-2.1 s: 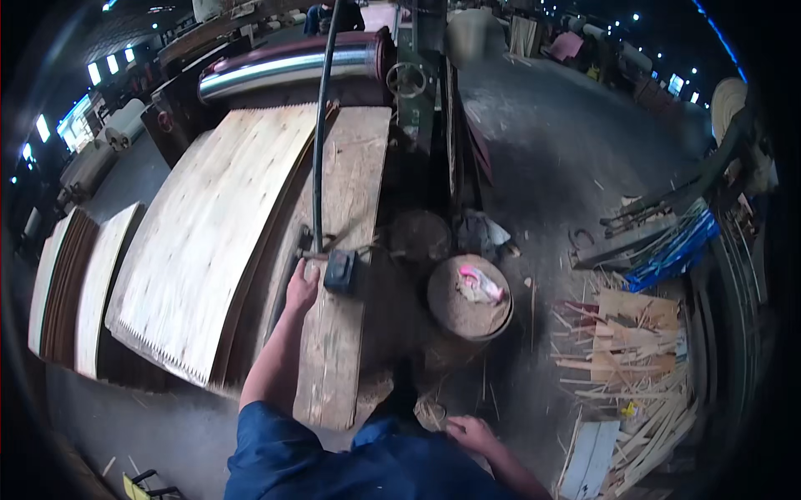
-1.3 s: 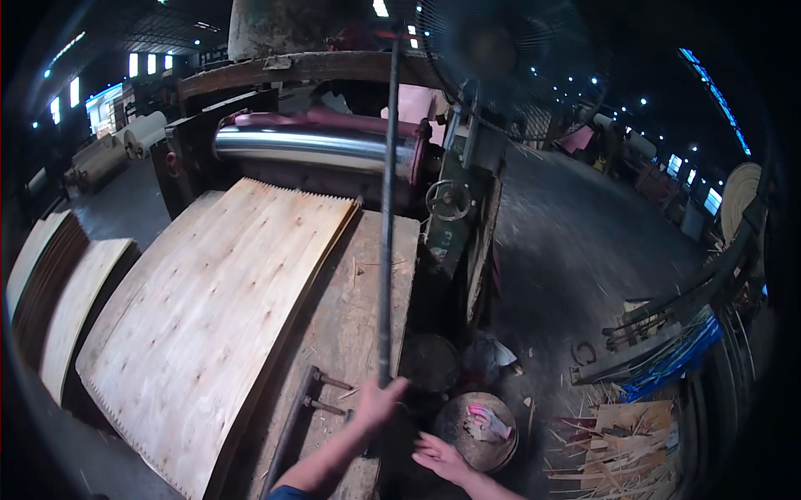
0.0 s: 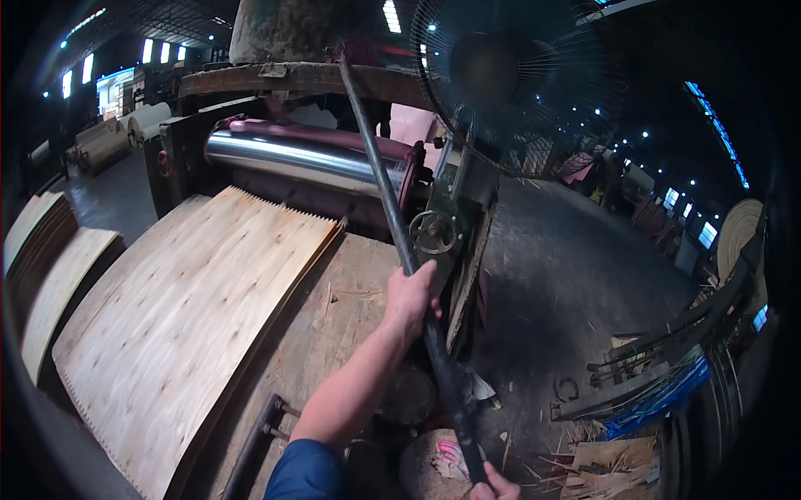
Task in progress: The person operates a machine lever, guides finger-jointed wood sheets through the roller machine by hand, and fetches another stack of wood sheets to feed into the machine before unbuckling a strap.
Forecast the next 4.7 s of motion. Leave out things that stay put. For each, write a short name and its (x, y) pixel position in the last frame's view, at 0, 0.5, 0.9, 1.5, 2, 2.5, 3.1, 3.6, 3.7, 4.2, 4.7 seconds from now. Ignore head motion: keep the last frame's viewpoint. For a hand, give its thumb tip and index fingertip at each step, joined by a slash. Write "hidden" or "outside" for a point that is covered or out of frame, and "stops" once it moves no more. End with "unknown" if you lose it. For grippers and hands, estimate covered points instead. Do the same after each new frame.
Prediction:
long dark metal pole: (404, 250) (406, 213) (404, 206) (400, 208) (405, 209) (404, 208) (443, 201) (509, 201) (516, 189) (557, 173) (429, 278)
left hand: (434, 262)/(431, 273) (434, 225)/(426, 236) (428, 216)/(422, 227) (425, 223)/(419, 231) (432, 222)/(425, 231) (429, 222)/(423, 230) (470, 203)/(466, 219) (506, 152)/(504, 166) (511, 140)/(510, 155) (525, 102)/(523, 115) (465, 300)/(452, 305)
right hand: (479, 486)/(479, 465) (447, 458)/(452, 430) (443, 435)/(432, 437) (438, 436)/(429, 454) (440, 443)/(432, 451) (436, 448)/(433, 450) (512, 467)/(536, 450) (630, 454)/(649, 431) (649, 445)/(668, 419) unknown

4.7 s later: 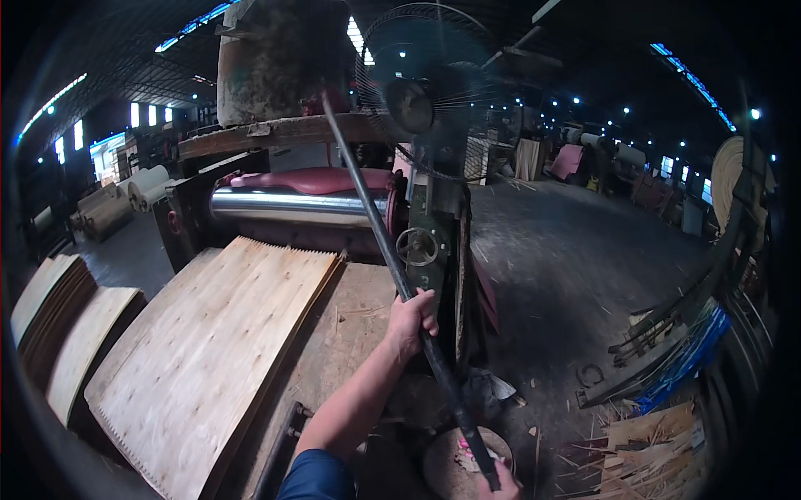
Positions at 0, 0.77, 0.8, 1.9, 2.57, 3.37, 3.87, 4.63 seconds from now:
long dark metal pole: (400, 278) (375, 273) (371, 275) (319, 290) stops
finger-jointed wood sheet: (206, 350) (206, 350) (206, 350) (206, 350) (201, 373) (190, 369) (139, 359) (186, 309)
left hand: (433, 290)/(423, 296) (399, 371)/(395, 380) (401, 384)/(396, 395) outside outside (134, 420)/(130, 404) (118, 399)/(121, 400) (139, 409)/(141, 394)
right hand: (483, 472)/(494, 457) (380, 456)/(386, 457) (374, 447)/(381, 448) outside (224, 495)/(219, 481) (210, 498)/(220, 484) outside (274, 420)/(286, 410)

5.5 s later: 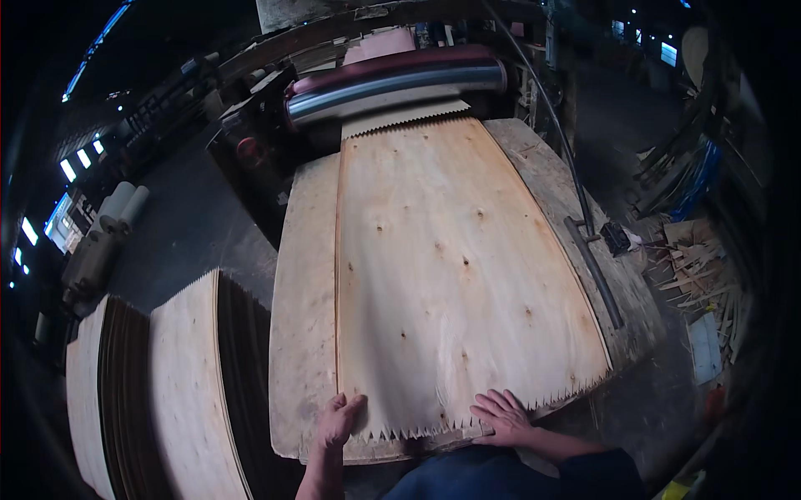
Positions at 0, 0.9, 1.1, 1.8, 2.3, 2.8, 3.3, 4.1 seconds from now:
finger-jointed wood sheet: (451, 256) (392, 161) (392, 161) hidden hidden hidden hidden hidden
finger-jointed wood sheet: hidden (421, 302) (421, 302) (428, 244) (423, 169) (423, 169) hidden hidden
finger-jointed wood sheet: hidden hidden hidden (458, 404) (458, 404) (444, 276) (433, 232) (412, 137)
finger-jointed wood sheet: hidden hidden hidden hidden hidden hidden (455, 395) (446, 275)
left hand: (359, 396)/(363, 397) (382, 401)/(350, 393) (376, 395)/(352, 390) (347, 395)/(351, 389) (371, 417)/(340, 405) (358, 406)/(356, 408) (356, 400)/(349, 389) (350, 406)/(336, 399)
right hand: (483, 426)/(480, 404) (474, 314)/(473, 298) (488, 348)/(486, 331) (492, 366)/(482, 347) (457, 309)/(457, 295) (476, 423)/(476, 394) (476, 349)/(473, 335) (470, 394)/(470, 371)

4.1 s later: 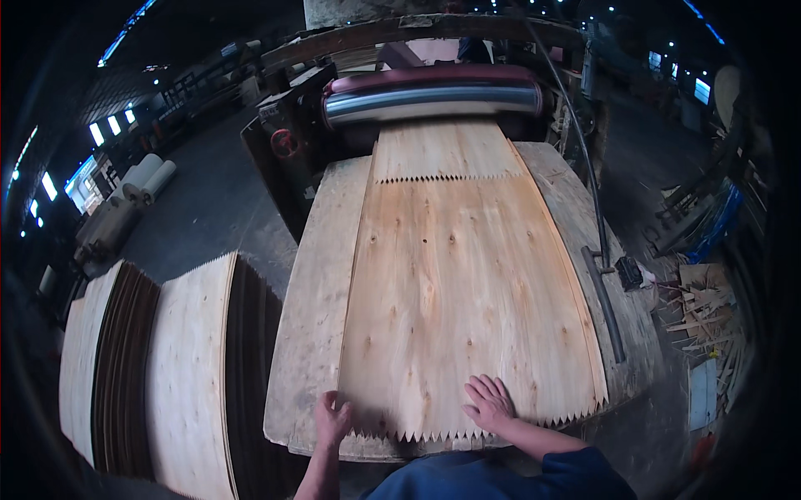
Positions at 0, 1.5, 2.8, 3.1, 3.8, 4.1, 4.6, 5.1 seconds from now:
finger-jointed wood sheet: (461, 287) (445, 146) hidden hidden hidden hidden hidden hidden
finger-jointed wood sheet: hidden (472, 290) (451, 151) (451, 151) hidden hidden hidden hidden
finger-jointed wood sheet: hidden hidden (470, 301) (465, 287) (459, 203) (436, 159) (436, 159) hidden
finger-jointed wood sheet: hidden hidden hidden hidden (458, 365) (458, 365) (455, 285) (446, 241)
left hand: (348, 402)/(336, 393) (350, 405)/(342, 399) (360, 401)/(357, 400) (374, 406)/(374, 410) (382, 417)/(364, 398) (379, 417)/(361, 400) (365, 394)/(371, 397) (365, 406)/(361, 398)
right hand: (466, 407)/(470, 384) (468, 411)/(474, 387) (470, 393)/(473, 372) (465, 445)/(469, 417) (480, 299)/(478, 282) (475, 348)/(479, 330) (472, 447)/(477, 412) (484, 349)/(479, 334)

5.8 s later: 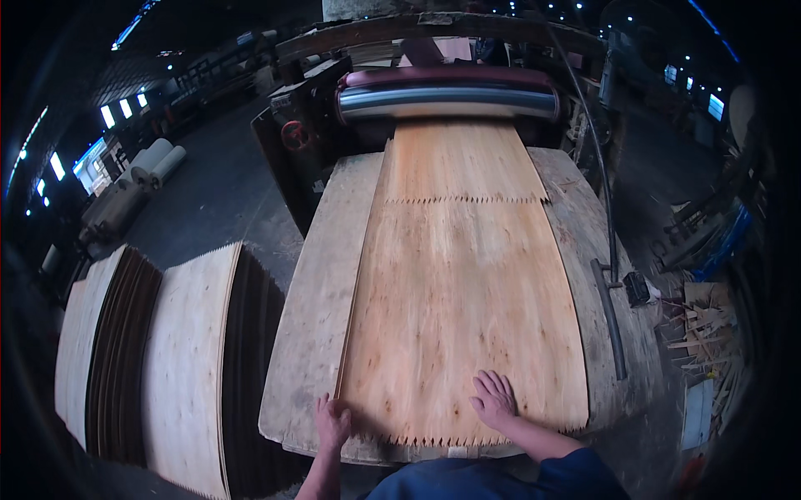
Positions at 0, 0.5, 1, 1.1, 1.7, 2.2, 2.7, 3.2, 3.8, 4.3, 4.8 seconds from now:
finger-jointed wood sheet: (461, 306) (455, 285) (461, 214) (466, 207) (453, 148) hidden hidden hidden hidden hidden hidden
finger-jointed wood sheet: hidden hidden (448, 367) (448, 367) (462, 299) (460, 274) (467, 204) (462, 156) hidden hidden hidden
finger-jointed wood sheet: hidden hidden hidden hidden hidden (481, 328) (481, 328) (481, 328) (472, 294) (473, 211) (449, 161)
left hand: (351, 413)/(340, 401) (333, 390)/(340, 391) (365, 419)/(351, 399) (364, 420)/(348, 400) (347, 407)/(349, 408) (345, 401)/(342, 392) (379, 429)/(363, 406) (345, 409)/(340, 402) (327, 393)/(331, 388) (384, 444)/(361, 424) (377, 454)/(358, 438)
right hand: (474, 400)/(479, 379) (470, 435)/(472, 412) (471, 306)/(469, 293) (470, 314)/(471, 302) (458, 448)/(462, 417) (488, 399)/(483, 388) (478, 299)/(476, 291) (468, 424)/(474, 399) (476, 411)/(471, 398) (469, 301)/(468, 292) (378, 461)/(364, 446)

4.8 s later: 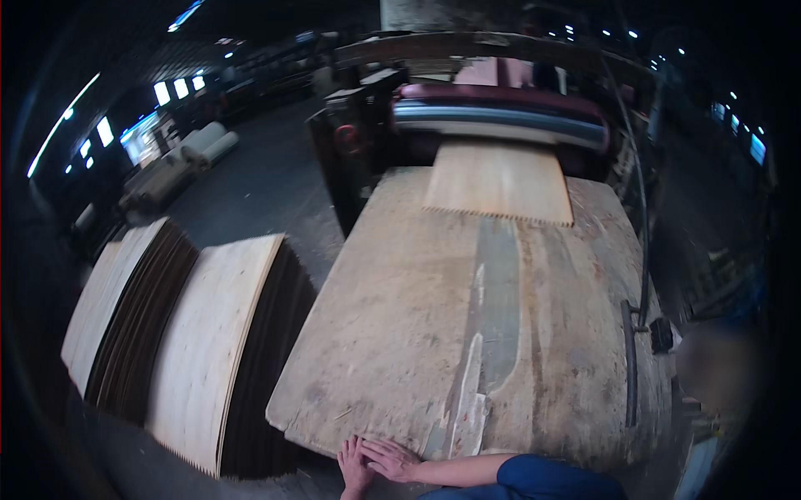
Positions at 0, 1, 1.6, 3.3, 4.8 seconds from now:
bundle of wood sheets: hidden (91, 301) (91, 301) (94, 321) (84, 315)
left hand: (374, 457)/(359, 439) outside outside (91, 413)/(93, 414) (65, 327)/(71, 323)
right hand: (372, 464)/(363, 447) (268, 420)/(260, 405) (186, 477)/(191, 472) (77, 366)/(75, 353) (62, 346)/(57, 335)

